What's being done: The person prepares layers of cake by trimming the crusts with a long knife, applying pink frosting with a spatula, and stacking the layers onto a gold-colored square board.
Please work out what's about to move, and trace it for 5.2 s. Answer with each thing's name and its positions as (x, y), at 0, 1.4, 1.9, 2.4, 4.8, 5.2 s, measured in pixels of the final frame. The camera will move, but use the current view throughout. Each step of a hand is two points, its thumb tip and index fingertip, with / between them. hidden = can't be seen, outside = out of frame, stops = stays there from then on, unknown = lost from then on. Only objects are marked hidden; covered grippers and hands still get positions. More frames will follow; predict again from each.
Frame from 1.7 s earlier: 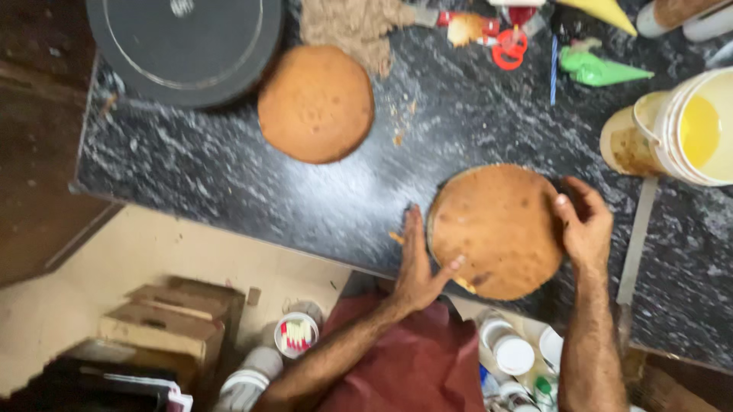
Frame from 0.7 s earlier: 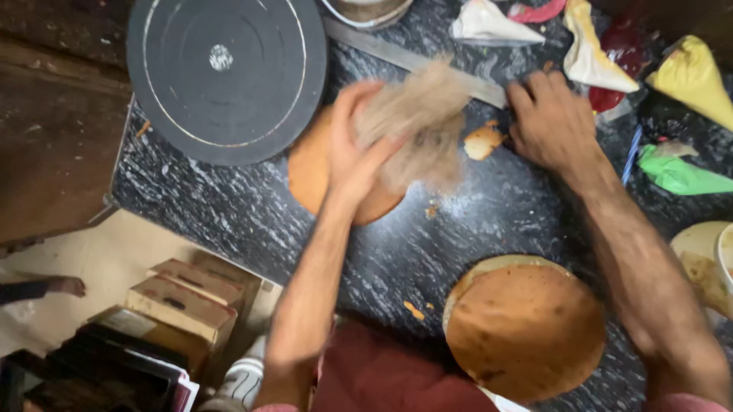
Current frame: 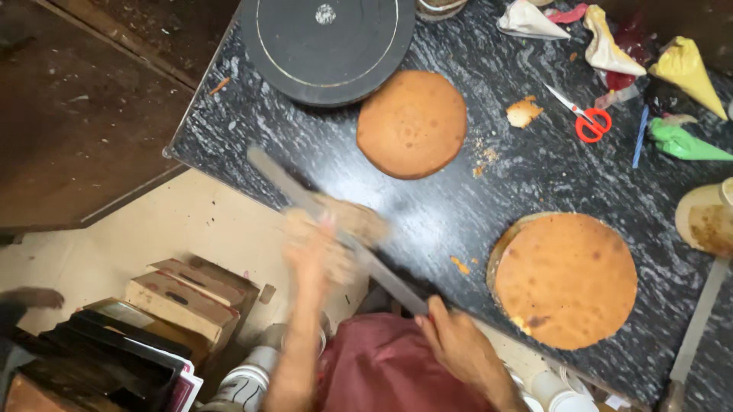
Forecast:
brown-crusted round cake top layer: (565, 280) (560, 290) (595, 305) (572, 307) (557, 303) (559, 296)
long red-handled knife: (361, 254) (574, 351) (623, 359) (589, 359) (532, 343) (524, 341)
beige stringy rag: (338, 235) (269, 144) stops
left hand: (331, 224)/(332, 217) (506, 264)/(489, 232) (554, 309)/(530, 273) (565, 251)/(552, 218) (573, 300)/(549, 271) (511, 235)/(507, 212)
right hand: (421, 318)/(433, 313) outside/(542, 391) (595, 398)/(594, 374) (570, 395)/(559, 395) (519, 346)/(509, 348) (513, 349)/(502, 343)

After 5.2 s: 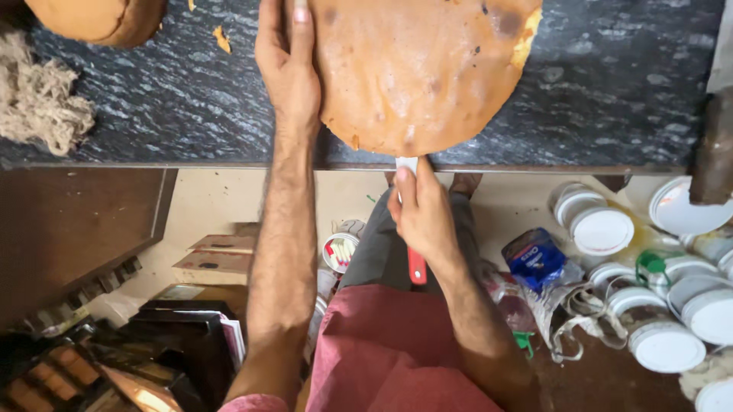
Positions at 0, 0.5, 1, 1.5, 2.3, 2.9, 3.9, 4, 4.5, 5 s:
brown-crusted round cake top layer: (421, 66) (417, 56) (422, 47) (393, 17) (393, 17) (415, 23) (160, 61) (170, 69) stops
long red-handled knife: (407, 164) (380, 179) (357, 161) (492, 223) (615, 13) outside outside outside stops
left hand: (298, 14)/outside (298, 13)/outside (308, 18)/outside (195, 39)/(133, 47) (248, 44)/outside (317, 0)/outside (85, 72)/(15, 57) (87, 34)/outside (489, 70)/outside (477, 17)/outside
right hand: (403, 181)/(395, 180) (379, 211)/(373, 221) (363, 205)/(361, 218) (555, 330)/(546, 300) (564, 188)/(607, 163) (608, 137)/(653, 96) (588, 107)/(644, 59) (652, 103)/(721, 63) outside outside

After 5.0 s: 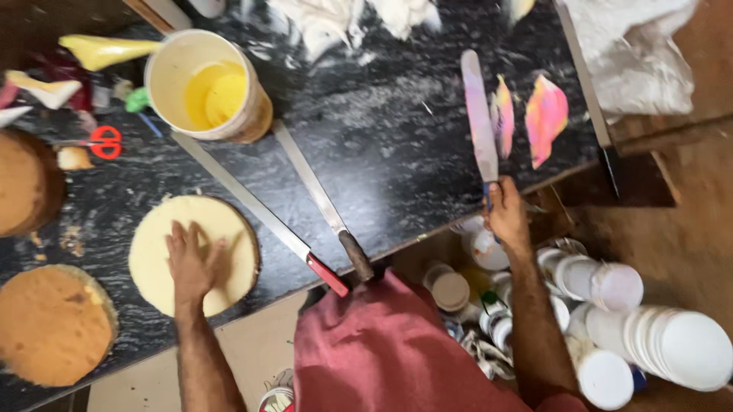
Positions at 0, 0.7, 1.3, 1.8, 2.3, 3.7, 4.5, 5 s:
blue-handled icing spatula: (483, 137) (445, 34) (463, 145) (580, 179) (476, 172) (539, 135) (532, 151) (475, 147)
left hand: (222, 239)/(184, 221) (228, 312)/(209, 299) (321, 255)/(312, 230) (346, 205)/(323, 189) (320, 223)/(305, 216) (301, 234)/(294, 244) (301, 232)/(296, 236) (301, 231)/(293, 233)
right hand: (489, 184)/(485, 184) (471, 60)/(457, 32) (474, 209)/(474, 183) (583, 209)/(595, 184) (501, 212)/(492, 183) (526, 181)/(523, 154) (511, 203)/(514, 175) (476, 194)/(473, 179)

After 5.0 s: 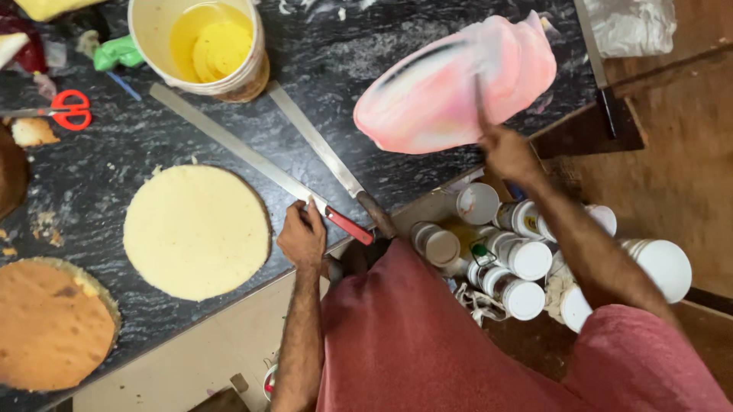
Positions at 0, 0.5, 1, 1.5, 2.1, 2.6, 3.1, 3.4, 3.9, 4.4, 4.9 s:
blue-handled icing spatula: (481, 105) (571, 108) (396, 185) (469, 126) (459, 96) (444, 183) (439, 144) (442, 158) (411, 160) (385, 141) (480, 132)
right hand: (483, 153)/(480, 138) (572, 151)/(582, 121) (408, 201)/(412, 176) (492, 188)/(492, 155) (471, 133)/(480, 112) (468, 209)/(453, 190) (447, 200)/(447, 170) (456, 198)/(448, 198) (452, 208)/(458, 184) (434, 176)/(431, 154) (502, 198)/(499, 172)

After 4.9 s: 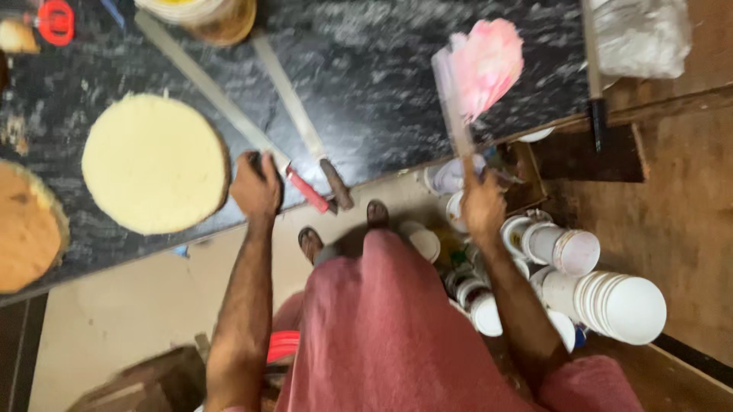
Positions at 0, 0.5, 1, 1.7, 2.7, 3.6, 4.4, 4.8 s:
blue-handled icing spatula: (456, 120) (528, 100) (398, 174) (178, 225) (178, 230) (237, 182) (165, 182) (232, 172)
left hand: (266, 158)/(253, 158) (264, 167)/(242, 162) (162, 237)/(147, 232) (23, 244)/(13, 233) (37, 210)/outside (81, 223)/(77, 205) (68, 235)/(61, 219) (71, 232)/(62, 216)
right hand: (469, 192)/(469, 165) (538, 157)/(538, 129) (398, 208)/(394, 189) (206, 261)/(193, 239) (205, 257)/(191, 239) (258, 221)/(253, 209) (194, 205)/(183, 189) (259, 206)/(246, 190)

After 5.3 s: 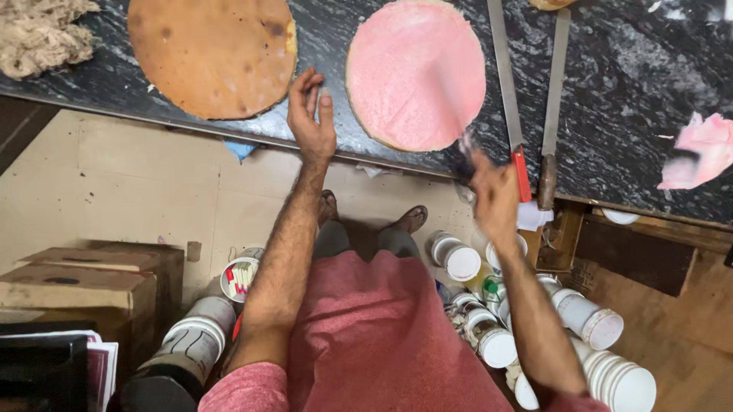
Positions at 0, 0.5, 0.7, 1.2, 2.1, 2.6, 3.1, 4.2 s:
brown-crusted round cake top layer: (212, 49) (212, 49) (212, 49) (212, 49) (212, 49) (212, 49) (224, 38) (444, 56)
blue-handled icing spatula: (460, 132) (501, 149) (597, 129) (583, 140) stops
left hand: (326, 94)/(310, 72) (322, 88)/(306, 71) (326, 89)/(308, 74) (325, 88)/(308, 72) (320, 84)/(315, 74) (294, 92)/(282, 80) (168, 62)/(119, 58) (386, 93)/(378, 69)
right hand: (478, 174)/(476, 154) (514, 205)/(516, 188) (583, 170)/(598, 148) (476, 103)/(481, 81) (604, 195)/(633, 148) (604, 202)/(620, 199) (288, 37)/(298, 8) (492, 62)/(504, 37)

